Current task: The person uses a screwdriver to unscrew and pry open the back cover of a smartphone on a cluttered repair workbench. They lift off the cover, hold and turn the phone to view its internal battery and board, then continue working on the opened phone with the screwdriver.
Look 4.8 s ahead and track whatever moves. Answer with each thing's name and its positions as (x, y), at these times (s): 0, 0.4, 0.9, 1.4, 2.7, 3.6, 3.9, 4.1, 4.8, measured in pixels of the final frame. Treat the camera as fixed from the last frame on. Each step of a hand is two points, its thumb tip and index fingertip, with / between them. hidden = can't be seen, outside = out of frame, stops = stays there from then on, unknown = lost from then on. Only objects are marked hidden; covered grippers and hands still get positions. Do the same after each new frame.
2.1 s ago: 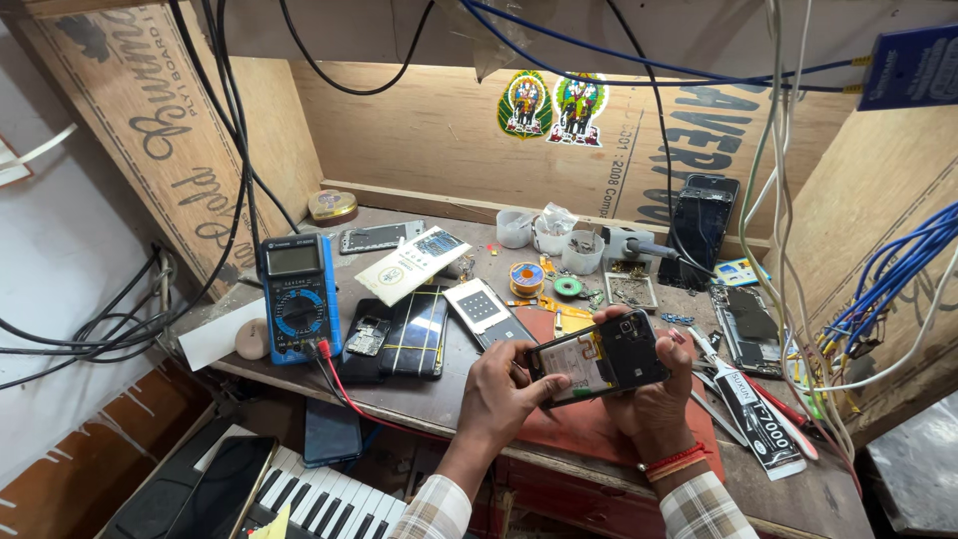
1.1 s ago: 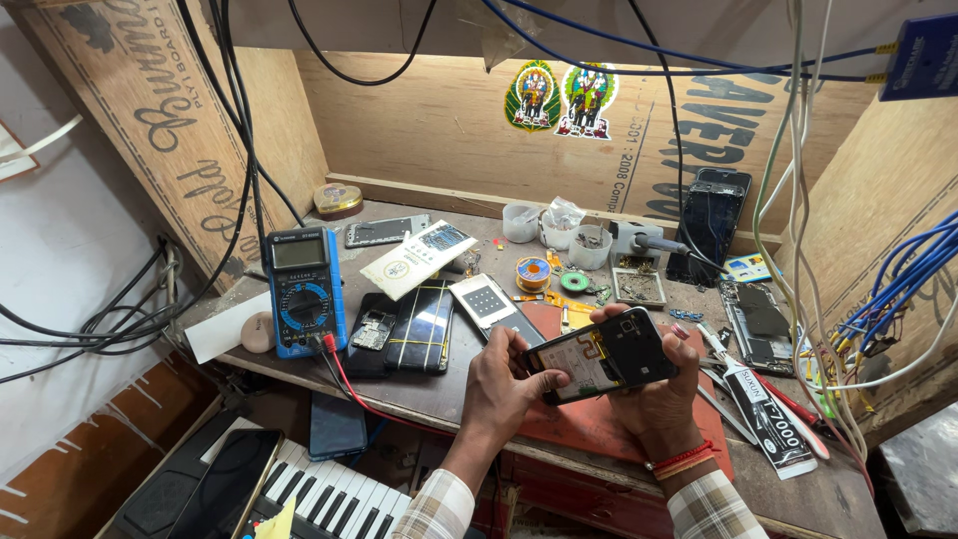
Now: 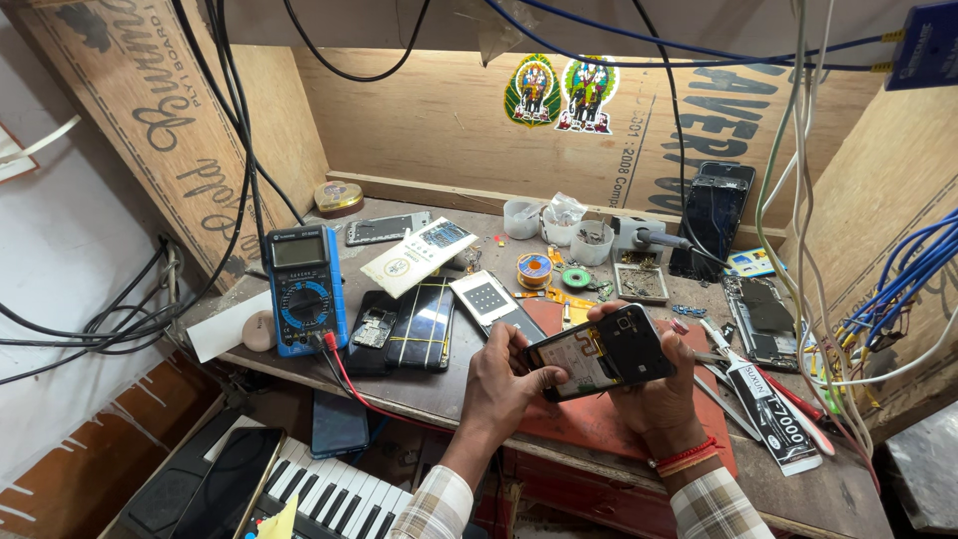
black smartphone with exposed battery: (596, 355) (596, 354) (601, 352) (618, 354) stops
left hand: (572, 375)/(524, 353) (571, 375)/(523, 353) (573, 369)/(527, 347) (537, 347)/(545, 350) (537, 351)/(541, 367) (534, 354)/(544, 359) stops
right hand: (677, 331)/(611, 309) (675, 331)/(612, 308) (682, 318)/(639, 300) (697, 321)/(659, 301) (692, 319)/(649, 299) stops

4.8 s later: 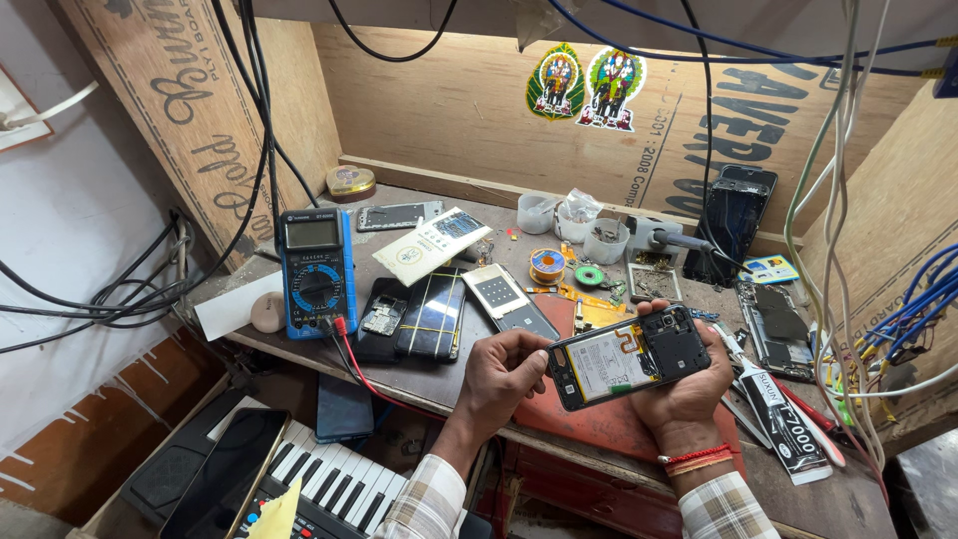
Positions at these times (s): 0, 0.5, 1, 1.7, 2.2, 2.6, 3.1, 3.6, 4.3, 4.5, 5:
black smartphone with exposed battery: (629, 356) (629, 358) (629, 361) (627, 359) (623, 359) (623, 357) (623, 357) (623, 353) (594, 337) (596, 343) (576, 332)
left hand: (545, 354)/(552, 353) (543, 355)/(552, 354) (543, 361)/(547, 361) (544, 357)/(547, 361) (542, 353)/(545, 358) (541, 350)/(544, 356) (541, 350)/(545, 356) (543, 345)/(549, 347) (525, 332)/(532, 319) (523, 332)/(535, 316) (530, 336)/(512, 293)
right hand: (704, 321)/(661, 302) (707, 322)/(671, 304) (710, 322)/(669, 307) (701, 320)/(658, 304) (693, 320)/(651, 302) (691, 320)/(647, 302) (693, 320)/(648, 302) (695, 317)/(651, 299) (692, 306)/(641, 315) (692, 306)/(647, 309) (657, 312)/(623, 311)

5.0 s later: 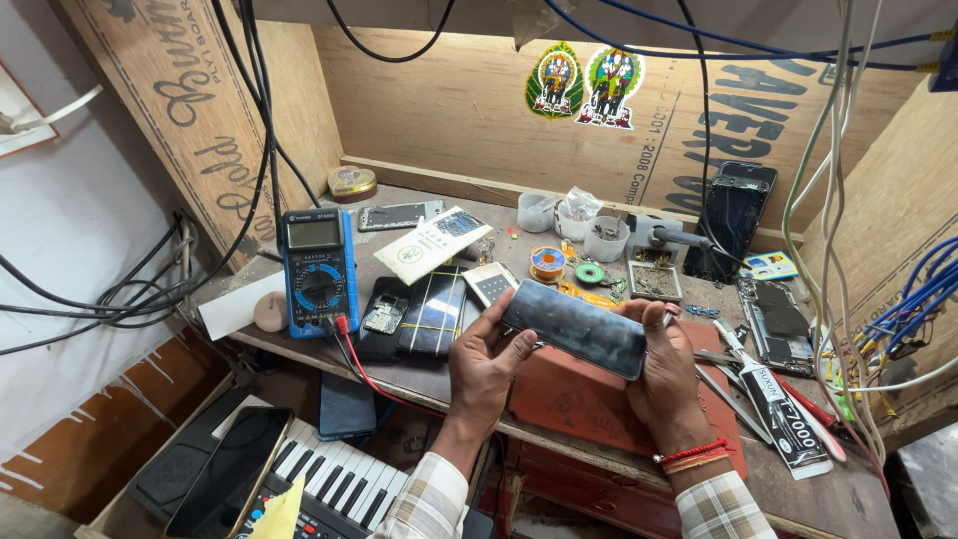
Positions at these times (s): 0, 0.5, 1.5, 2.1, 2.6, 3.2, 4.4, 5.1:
black smartphone with exposed battery: (576, 329) (545, 328) (532, 340) (564, 328) (588, 337) (574, 363) (571, 369) (563, 364)
silver screwdriver with pink cap: (665, 322) (611, 336) (599, 362) (641, 316) (669, 326) (601, 321) (581, 321) (578, 321)
left hand: (531, 333)/(513, 291) (510, 323)/(485, 286) (438, 328)/(481, 281) (519, 323)/(520, 320) (526, 332)/(545, 313) (541, 371)/(558, 328) (545, 367)/(544, 345) (536, 361)/(539, 343)
right hand: (657, 309)/(624, 309) (562, 376)/(570, 319) (564, 388)/(556, 324) (614, 321)/(607, 322) (639, 316)/(633, 306) (592, 325)/(573, 320) (577, 331)/(562, 341) (575, 329)/(561, 343)

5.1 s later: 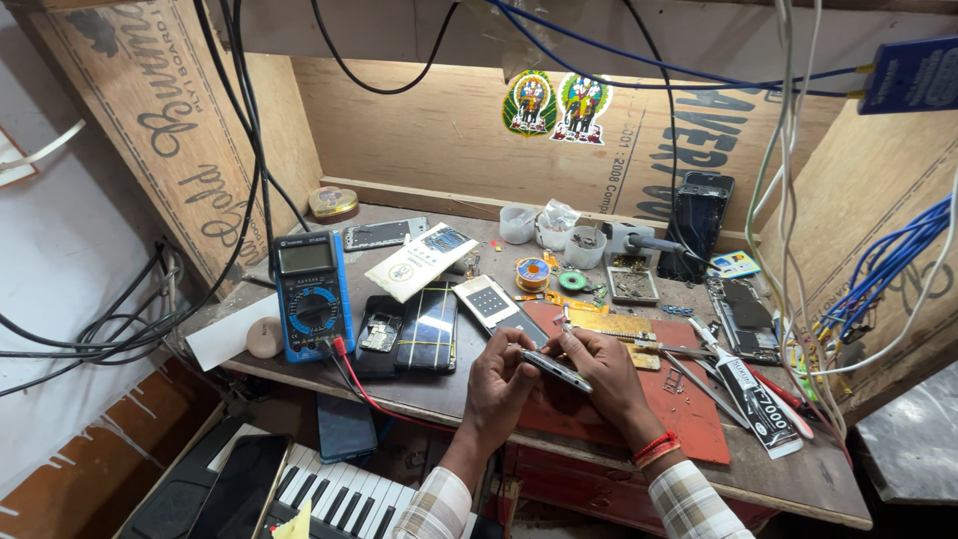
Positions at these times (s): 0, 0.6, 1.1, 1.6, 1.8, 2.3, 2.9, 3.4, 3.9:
black smartphone with exposed battery: (555, 368) (538, 363) (524, 358) (543, 339) (548, 342) (558, 363) (568, 367) (567, 366) (560, 364)
silver screwdriver with pink cap: (566, 326) (572, 338) (587, 334) (638, 323) (644, 318) (660, 343) (640, 322) (623, 328) (582, 358)
left hand: (534, 368)/(532, 350) (486, 350)/(520, 329) (463, 335)/(510, 323) (470, 323)/(518, 328) (477, 320)/(516, 325) (497, 327)/(524, 334) (514, 325)/(528, 327) (504, 322)/(533, 324) (504, 322)/(529, 345)
right hand: (564, 335)/(551, 348) (552, 346)/(552, 340) (555, 345)/(561, 325) (602, 322)/(607, 306) (627, 314)/(615, 304) (690, 329)/(665, 321) (665, 313)/(645, 310) (616, 330)/(615, 317) (574, 361)/(574, 341)

